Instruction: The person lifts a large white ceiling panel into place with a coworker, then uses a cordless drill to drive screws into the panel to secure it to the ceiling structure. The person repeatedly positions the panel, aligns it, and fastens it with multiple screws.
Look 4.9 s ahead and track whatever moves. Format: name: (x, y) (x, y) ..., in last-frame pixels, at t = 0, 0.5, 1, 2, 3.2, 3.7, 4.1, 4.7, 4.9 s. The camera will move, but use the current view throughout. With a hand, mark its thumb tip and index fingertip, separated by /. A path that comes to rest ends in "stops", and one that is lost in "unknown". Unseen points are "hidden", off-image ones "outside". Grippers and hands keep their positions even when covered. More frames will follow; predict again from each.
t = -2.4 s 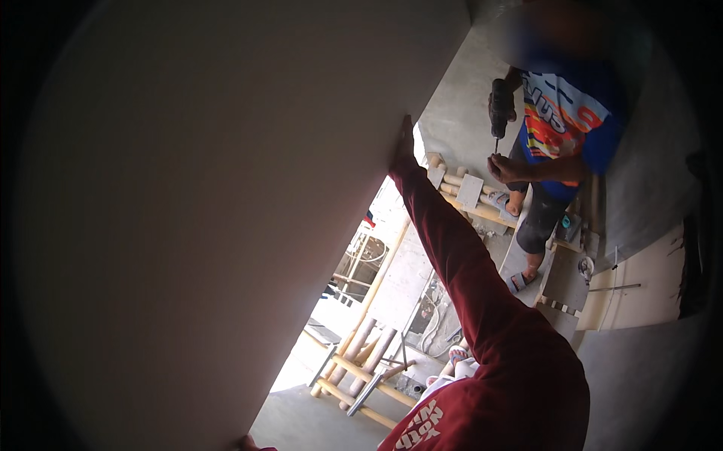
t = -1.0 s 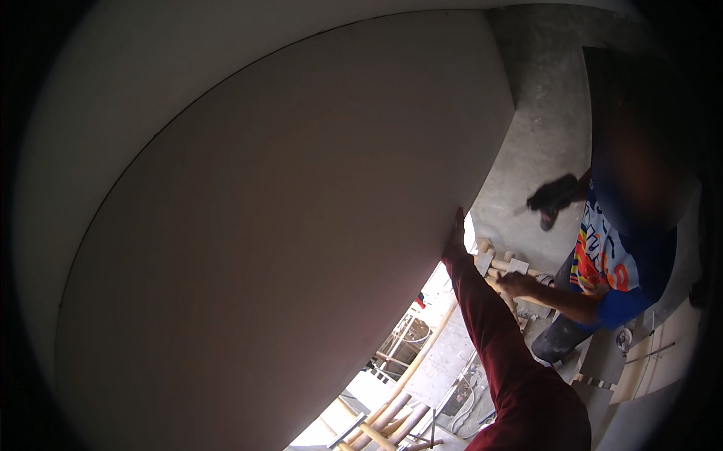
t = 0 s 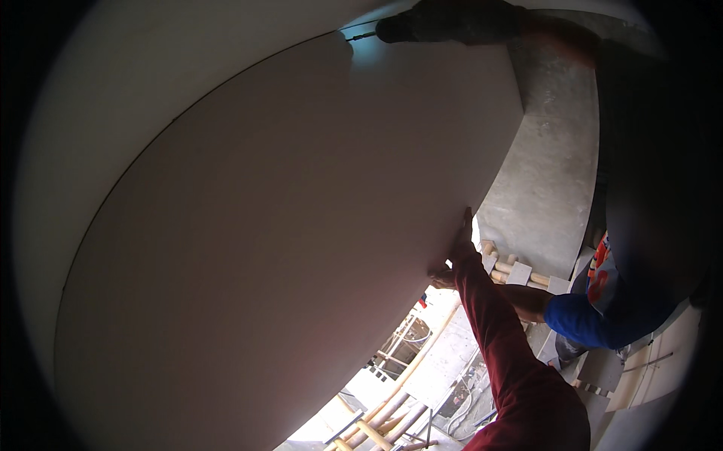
large white ceiling panel: (282, 220) (288, 216) (288, 210) (311, 223) (284, 198) (269, 202) (271, 215) (262, 218) (261, 213)
right hand: (472, 208)/(441, 204) (479, 204)/(449, 201) (476, 202)/(451, 197) (485, 207)/(463, 199) (496, 166)/(476, 167) (493, 287)/(476, 300) (561, 424)/(570, 423) (547, 432)/(548, 438) (551, 436)/(555, 439)

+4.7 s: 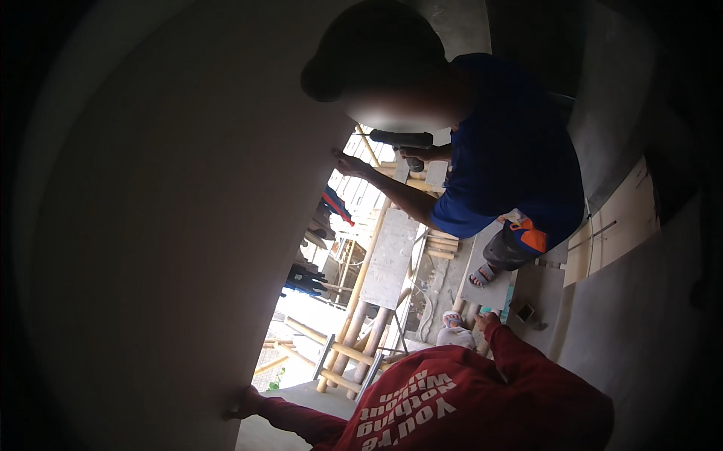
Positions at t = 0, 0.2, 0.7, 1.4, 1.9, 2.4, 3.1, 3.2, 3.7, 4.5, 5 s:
black cordless drill: (403, 141) (403, 141) (403, 141) (403, 141) (403, 141) (403, 141) (403, 141) (403, 141) (403, 141) (403, 141) (409, 178)
large white ceiling panel: (181, 209) (179, 205) (180, 202) (178, 212) (176, 217) (175, 222) (174, 228) (174, 231) (175, 232) (195, 231) (198, 200)
right hand: (473, 316)/(478, 321) (479, 320)/(486, 322) (482, 325)/(491, 325) (483, 320)/(492, 323) (484, 323)/(493, 322) (486, 317)/(491, 321) (478, 324)/(490, 322) (479, 324)/(490, 321) (480, 323)/(488, 326) (444, 195)/(459, 173) (423, 210)/(427, 192)

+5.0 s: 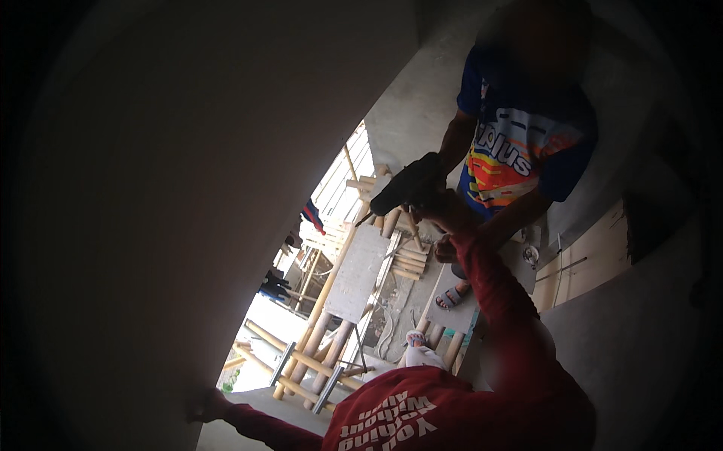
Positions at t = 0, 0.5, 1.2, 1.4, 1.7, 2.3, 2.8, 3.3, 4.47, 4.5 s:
black cordless drill: (408, 185) (427, 167) (420, 177) (417, 179) (419, 145) (361, 86) (101, 233) hidden hidden hidden
large white ceiling panel: (181, 169) (167, 180) (172, 192) (169, 185) (161, 190) (134, 219) (93, 311) (81, 354) (82, 360) (80, 361)
small black screw: hidden hidden hidden (367, 229) (380, 145) (289, 89) (42, 273) hidden hidden hidden
left hand: (185, 414)/(182, 396) (183, 417)/(182, 400) (184, 421)/(183, 400) (186, 406)/(182, 405) (188, 401)/(182, 401) (185, 423)/(172, 398) (176, 412)/(167, 401) (172, 411)/(162, 395) outside/(157, 445) outside/(156, 445)
right hand: (417, 218)/(422, 202) (445, 193)/(439, 185) (438, 197)/(431, 190) (429, 206)/(423, 199) (430, 189)/(421, 188) (365, 173)/(349, 160) (144, 316)/(138, 265) unknown

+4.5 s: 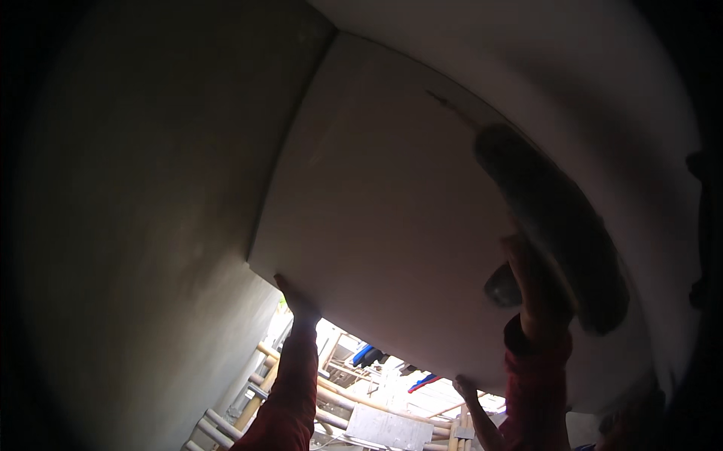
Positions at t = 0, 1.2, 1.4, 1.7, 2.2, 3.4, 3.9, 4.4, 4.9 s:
black cordless drill: (554, 225) (384, 34) (389, 34) (368, 36) (348, 41) (349, 46) (426, 160) (484, 282) (507, 356)
small black screw: (436, 97) (319, 54) (326, 54) (317, 59) hidden hidden hidden hidden hidden
left hand: (278, 278)/(297, 262) (282, 279)/(306, 267) (280, 278)/(304, 266) (282, 276)/(295, 267) (279, 276)/(299, 264) (278, 276)/(298, 263) (278, 275)/(298, 262) (282, 276)/(301, 265) (273, 267)/(280, 258)
right hand: (519, 256)/(526, 224) (385, 73)/(376, 44) (391, 74)/(385, 42) (377, 70)/(355, 30) (370, 56)/(329, 36) (363, 46)/(321, 32) (359, 43)/(320, 25) (344, 54)/(341, 12) (450, 376)/(482, 337)

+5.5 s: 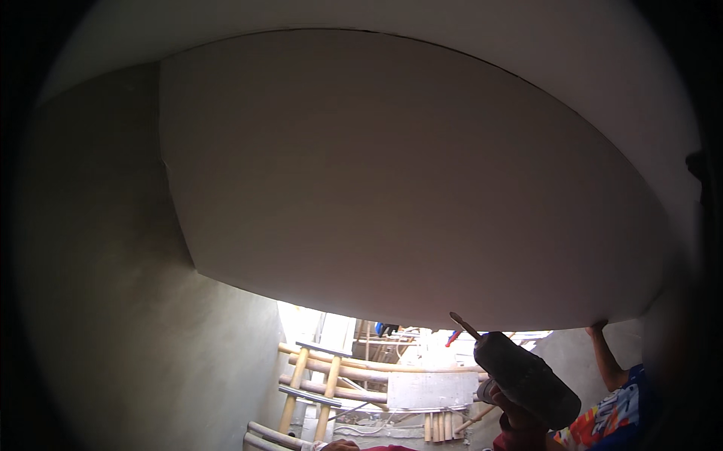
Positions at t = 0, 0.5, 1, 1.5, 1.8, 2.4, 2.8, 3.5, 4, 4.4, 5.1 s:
black cordless drill: (526, 380) (529, 383) (510, 390) (520, 377) (514, 374) (510, 381) (501, 385) (480, 395) (479, 391) (484, 221) (450, 76)
small black screw: hidden hidden hidden hidden hidden hidden hidden (380, 378) (389, 368) (365, 119) (370, 45)
left hand: outside outside outside/(352, 450) outside outside outside (338, 430)/(338, 431) (385, 384)/(384, 383) (395, 369)/(391, 366) (360, 137)/(367, 124) (351, 67)/(360, 45)
right hand: (482, 394)/(499, 360) (495, 397)/(506, 365) (491, 408)/(501, 379) (500, 398)/(504, 368) (496, 395)/(496, 364) (494, 398)/(488, 378) (483, 402)/(476, 385) (488, 409)/(469, 390) (457, 398)/(450, 377) (468, 249)/(470, 208) (454, 125)/(435, 62)

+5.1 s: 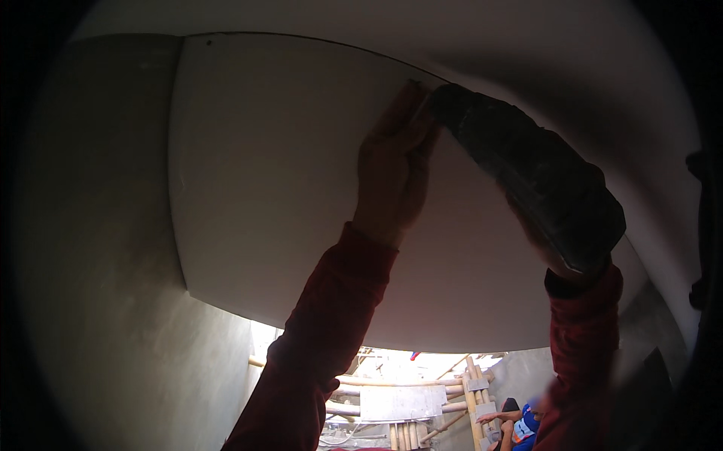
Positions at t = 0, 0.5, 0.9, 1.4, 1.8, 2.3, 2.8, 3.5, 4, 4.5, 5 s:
black cordless drill: (531, 171) (529, 164) (531, 158) (518, 135) (516, 130) (489, 123) (518, 123) (517, 129) (524, 402) (516, 400) (518, 408)
small black screw: (412, 82) (411, 87) (395, 90) (381, 92) (380, 90) (373, 90) (389, 86) (394, 84) (394, 84) (394, 84) hidden
left hand: (415, 116)/(417, 88) (405, 122)/(408, 93) (278, 325)/(290, 327) (254, 316)/(267, 296) (254, 311)/(264, 295) (267, 306)/(261, 300) (262, 308)/(263, 301) (269, 303)/(266, 300) (327, 409)/(332, 411) outside outside
right hand: (525, 216)/(520, 153) (523, 201)/(528, 138) (524, 204)/(530, 139) (509, 191)/(515, 115) (506, 184)/(512, 104) (482, 167)/(479, 91) (500, 175)/(500, 93) (514, 191)/(523, 113) (524, 404)/(528, 380) (510, 403)/(509, 387) (500, 417)/(508, 400)

